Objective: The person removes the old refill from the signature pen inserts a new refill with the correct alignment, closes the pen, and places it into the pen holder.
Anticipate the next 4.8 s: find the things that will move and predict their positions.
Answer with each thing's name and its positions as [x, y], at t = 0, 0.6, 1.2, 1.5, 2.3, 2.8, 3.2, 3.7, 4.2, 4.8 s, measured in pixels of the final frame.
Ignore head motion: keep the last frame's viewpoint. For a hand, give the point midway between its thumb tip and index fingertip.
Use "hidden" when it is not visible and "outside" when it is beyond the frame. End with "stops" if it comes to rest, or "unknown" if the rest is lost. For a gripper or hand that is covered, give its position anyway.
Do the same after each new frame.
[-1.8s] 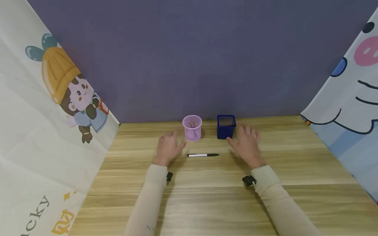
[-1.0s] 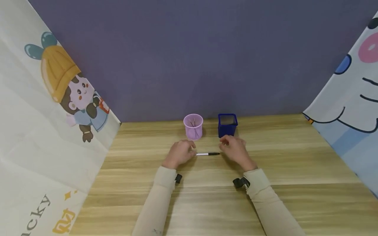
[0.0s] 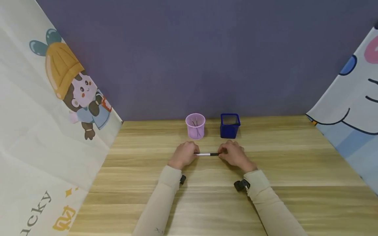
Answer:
white pen barrel with black clip: [203, 155] [204, 156] [205, 151] [205, 148] [204, 145] stops
black pen grip section with refill: [215, 154] [216, 156] [216, 151] [217, 149] [216, 145] stops
left hand: [200, 156] [200, 156] [201, 152] [201, 149] [200, 146] stops
right hand: [221, 155] [222, 156] [221, 153] [222, 151] [224, 147] stops

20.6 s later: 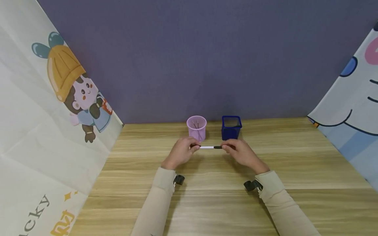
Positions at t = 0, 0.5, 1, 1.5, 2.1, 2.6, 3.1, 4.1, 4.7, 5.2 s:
white pen barrel with black clip: [206, 147] [206, 148] [206, 147] [204, 146] [203, 146] [203, 146] [202, 145] [199, 144] [197, 144] [196, 144]
black pen grip section with refill: [219, 147] [219, 148] [219, 147] [220, 146] [221, 145] [221, 145] [222, 144] [224, 142] stops
left hand: [202, 148] [202, 148] [202, 148] [201, 147] [200, 147] [199, 147] [199, 146] [197, 145] stops
right hand: [224, 148] [225, 149] [225, 149] [226, 147] [227, 146] [227, 145] [229, 145] [231, 144] stops

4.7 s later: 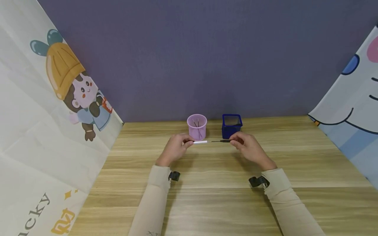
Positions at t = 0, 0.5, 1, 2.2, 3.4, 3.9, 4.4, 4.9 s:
white pen barrel with black clip: [198, 142] [197, 142] [200, 146] [204, 155] stops
black pen grip section with refill: [226, 141] [225, 140] [225, 140] [222, 140] [219, 139] [217, 139] [215, 140] [214, 140]
left hand: [195, 143] [194, 143] [197, 147] [202, 155] [203, 146] [205, 142] stops
right hand: [232, 142] [232, 142] [232, 142] [229, 140] [226, 139] [224, 140] [222, 140] [221, 141]

